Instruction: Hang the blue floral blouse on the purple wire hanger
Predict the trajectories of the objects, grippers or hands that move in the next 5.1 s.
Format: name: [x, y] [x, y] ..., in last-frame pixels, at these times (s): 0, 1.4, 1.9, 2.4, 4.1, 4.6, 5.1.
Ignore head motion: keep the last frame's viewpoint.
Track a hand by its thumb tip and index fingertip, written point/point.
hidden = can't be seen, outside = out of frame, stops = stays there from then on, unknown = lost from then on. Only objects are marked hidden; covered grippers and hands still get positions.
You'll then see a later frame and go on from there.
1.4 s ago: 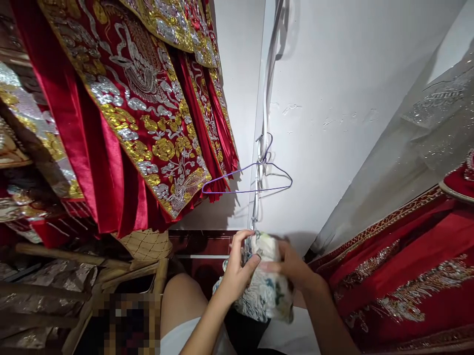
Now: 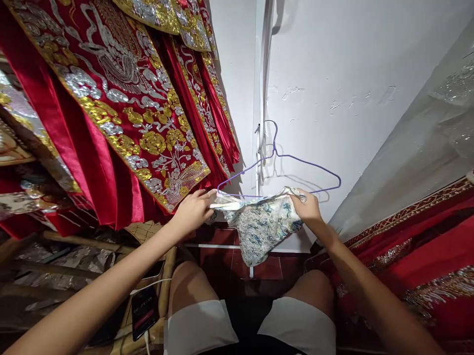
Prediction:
blue floral blouse: [259, 225] [251, 231] [272, 223] [257, 218] [243, 225] [242, 219] [255, 209]
purple wire hanger: [277, 172] [275, 172] [267, 165] [261, 164] [255, 170] stops
left hand: [211, 208]/[215, 206] [227, 175]/[238, 169] [214, 163]/[215, 159] [212, 165]/[216, 167] unknown
right hand: [290, 195]/[296, 202] [292, 206]/[310, 182] [317, 191]/[313, 190] [315, 195]/[300, 198] [269, 269]/[262, 262] [252, 255]/[254, 270] [256, 261]/[256, 274]

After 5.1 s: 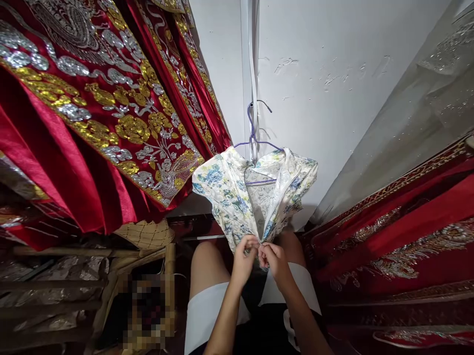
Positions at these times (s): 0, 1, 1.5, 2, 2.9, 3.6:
blue floral blouse: [253, 197] [267, 198] [260, 195] [267, 202] [276, 248] [247, 225]
left hand: [253, 247]/[253, 243] [269, 230]/[270, 235] [250, 165]/[253, 168] [212, 213]/[212, 202] [273, 231]/[278, 236] [225, 218]/[214, 230]
right hand: [260, 247]/[261, 258] [254, 178]/[246, 184] unknown

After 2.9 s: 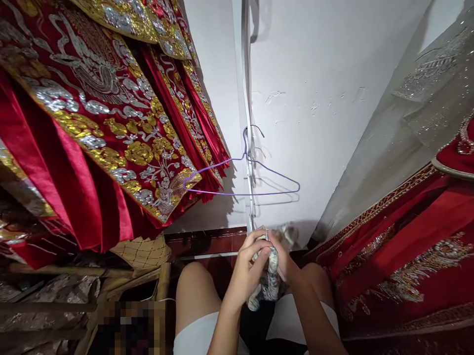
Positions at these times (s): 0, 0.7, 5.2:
blue floral blouse: [273, 266] [245, 242] [253, 222]
left hand: [268, 248]/[274, 253] [222, 234]/[211, 247] unknown
right hand: [269, 230]/[257, 243] [266, 192]/[262, 193] [276, 250]/[271, 254]

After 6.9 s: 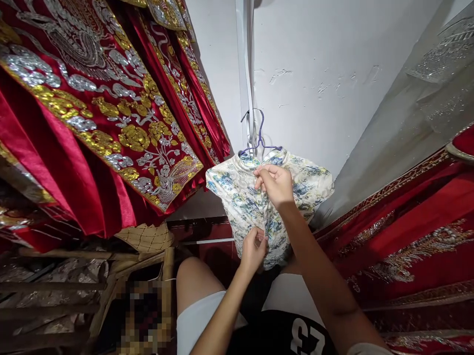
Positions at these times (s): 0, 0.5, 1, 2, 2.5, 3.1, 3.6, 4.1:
blue floral blouse: [263, 205] [254, 200] [257, 211] [266, 253] [251, 221] [260, 214] [274, 208] [266, 208]
purple wire hanger: [261, 152] [261, 152] [261, 152] [261, 152] [261, 152] [272, 162] [261, 154] [266, 152]
left hand: [266, 236]/[264, 239] [241, 164]/[243, 166] [207, 211]/[204, 211] [255, 267]/[248, 274] [213, 212]/[207, 214] [230, 175]/[234, 168] [226, 166]/[220, 168] [207, 174]/[210, 169]
right hand: [257, 166]/[254, 174] [262, 182]/[263, 192] [264, 230]/[266, 241] [270, 220]/[273, 221] [278, 180]/[283, 186] [300, 179]/[313, 157] unknown

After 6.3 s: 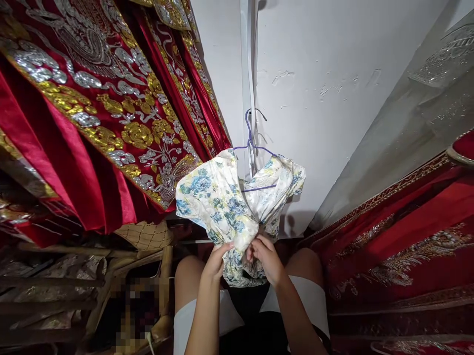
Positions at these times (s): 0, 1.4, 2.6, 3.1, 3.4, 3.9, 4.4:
blue floral blouse: [241, 209] [256, 208] [257, 211] [266, 248] [276, 254] [270, 244] [249, 223]
left hand: [234, 241]/[234, 234] [245, 185]/[245, 173] [216, 223]/[218, 217] [279, 246]/[279, 252] [264, 241]/[268, 238] [250, 238]/[238, 247] [208, 209]/[206, 214]
right hand: [248, 237]/[250, 248] [257, 178]/[254, 186] [264, 237]/[264, 248] unknown

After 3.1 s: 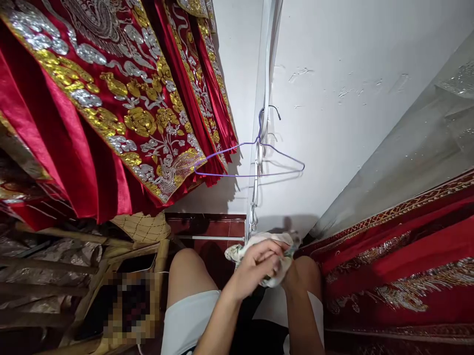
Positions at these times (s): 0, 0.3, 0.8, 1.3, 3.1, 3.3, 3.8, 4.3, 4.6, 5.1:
blue floral blouse: [267, 254] [277, 263] [271, 250] [250, 225] [252, 210] [274, 197] [183, 266] [248, 206] [241, 203] [248, 206]
purple wire hanger: [253, 159] [253, 159] [253, 159] [253, 159] [260, 152] [247, 135] [176, 220] [288, 153] [251, 155] [261, 162]
left hand: [282, 255]/[280, 260] [265, 247]/[270, 244] [250, 242]/[237, 250] [209, 206]/[206, 212] [189, 162]/[195, 167] [206, 168]/[205, 169] [210, 153]/[224, 174] unknown

